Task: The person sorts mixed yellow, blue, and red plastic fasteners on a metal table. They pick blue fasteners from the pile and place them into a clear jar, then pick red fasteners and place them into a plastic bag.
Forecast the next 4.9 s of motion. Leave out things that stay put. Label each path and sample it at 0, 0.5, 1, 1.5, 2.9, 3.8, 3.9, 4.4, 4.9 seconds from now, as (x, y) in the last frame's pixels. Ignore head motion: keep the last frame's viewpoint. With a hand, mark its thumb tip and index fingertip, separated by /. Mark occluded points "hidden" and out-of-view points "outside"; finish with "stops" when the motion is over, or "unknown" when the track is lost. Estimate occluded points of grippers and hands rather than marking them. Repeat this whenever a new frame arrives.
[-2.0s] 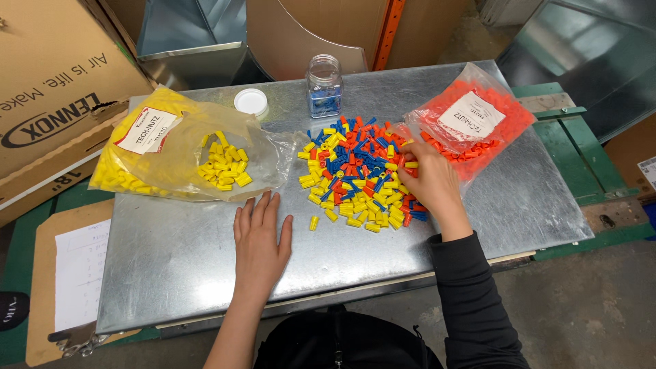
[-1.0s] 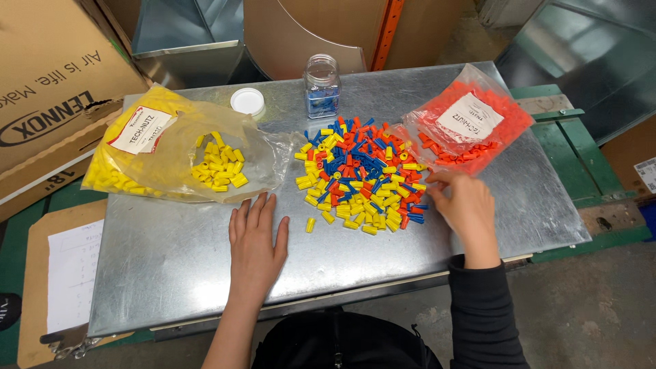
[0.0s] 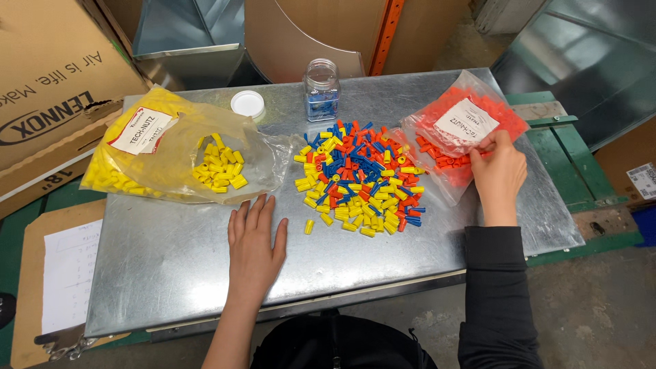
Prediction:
yellow wire nut: (417, 190) (417, 190) (401, 172) (300, 159) hidden hidden hidden hidden hidden
yellow wire nut: hidden hidden hidden hidden (431, 186) (432, 189) (432, 188) (370, 165) hidden
right hand: (476, 153)/(485, 147) (427, 196)/(424, 188) (401, 183)/(401, 173) (286, 163)/(281, 154) (255, 160)/(257, 152) (437, 200)/(433, 192) (437, 200)/(430, 188) (368, 171)/(374, 158) (319, 141)/(311, 135)

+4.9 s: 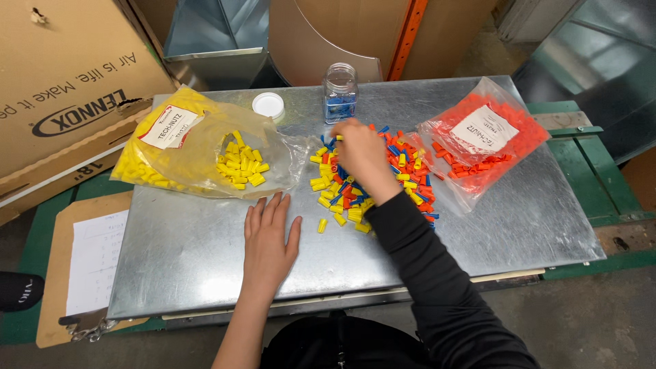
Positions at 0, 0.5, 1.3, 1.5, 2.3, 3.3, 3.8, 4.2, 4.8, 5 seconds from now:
yellow wire nut: hidden (359, 143) (270, 168) stops
right hand: (336, 143)/(329, 137) (359, 151)/(360, 143) (378, 166)/(373, 156) (381, 154)/(375, 149) (360, 160)/(356, 153) (375, 100)/(371, 96) (385, 168)/(383, 164) (353, 75)/(353, 70) (366, 187)/(361, 182) (364, 189)/(359, 184)

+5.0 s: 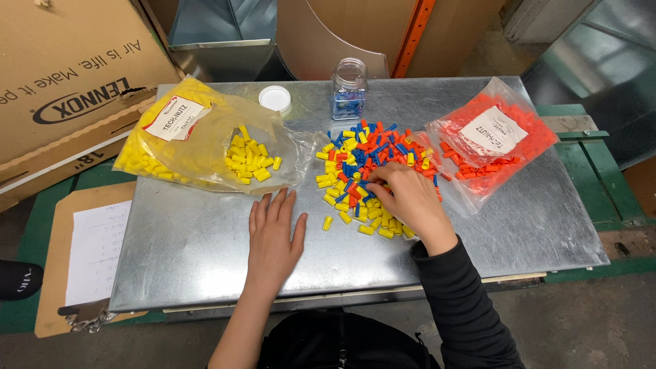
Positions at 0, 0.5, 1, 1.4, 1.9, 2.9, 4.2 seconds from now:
blue plastic fastener: hidden hidden hidden (393, 126) (371, 69) hidden hidden
right hand: (374, 189)/(369, 183) (385, 137)/(384, 127) (392, 92)/(388, 91) (399, 126)/(393, 124) (383, 76)/(378, 69) (388, 151)/(383, 149) (386, 88)/(382, 77)

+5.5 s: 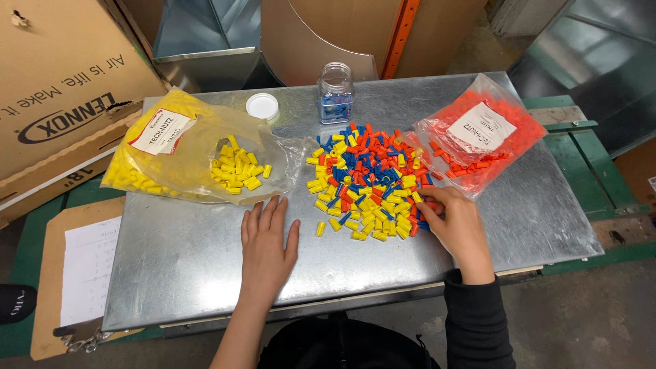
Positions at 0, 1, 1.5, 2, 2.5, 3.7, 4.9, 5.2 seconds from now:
red wire nut: hidden hidden (473, 245) (473, 245) (483, 174) hidden hidden hidden
right hand: (420, 207)/(420, 193) (435, 209)/(437, 199) (481, 166)/(485, 161) (464, 254)/(471, 232) (478, 179)/(480, 176) (386, 132)/(383, 130) (467, 161)/(472, 152) (435, 176)/(435, 165)

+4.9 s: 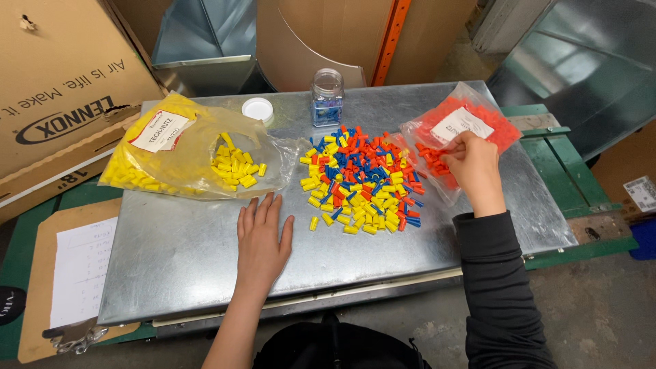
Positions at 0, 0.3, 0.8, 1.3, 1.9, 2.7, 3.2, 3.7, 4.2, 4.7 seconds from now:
right hand: (448, 160)/(452, 152) (419, 172)/(419, 163) (404, 172)/(398, 166) (456, 168)/(459, 159) (436, 163)/(443, 156) (407, 166)/(410, 159) (464, 158)/(469, 156) (368, 127)/(365, 124) (403, 130)/(402, 120) (464, 162)/(471, 155)

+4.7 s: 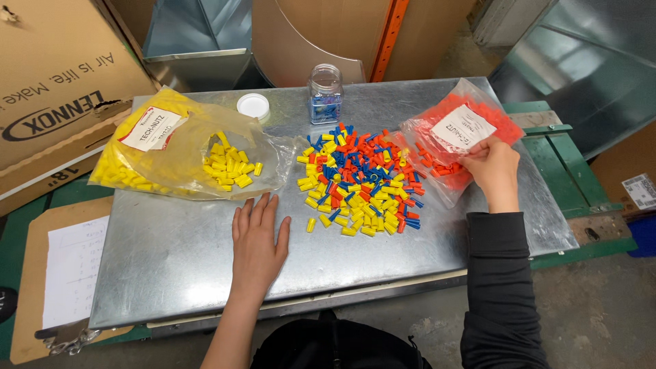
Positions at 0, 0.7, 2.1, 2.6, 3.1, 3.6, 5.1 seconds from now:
right hand: (466, 162)/(473, 155) (364, 134)/(363, 134) (449, 157)/(452, 151) (381, 155)/(380, 150) (381, 159)/(379, 153) (363, 95)/(360, 83) (339, 75)/(330, 68)

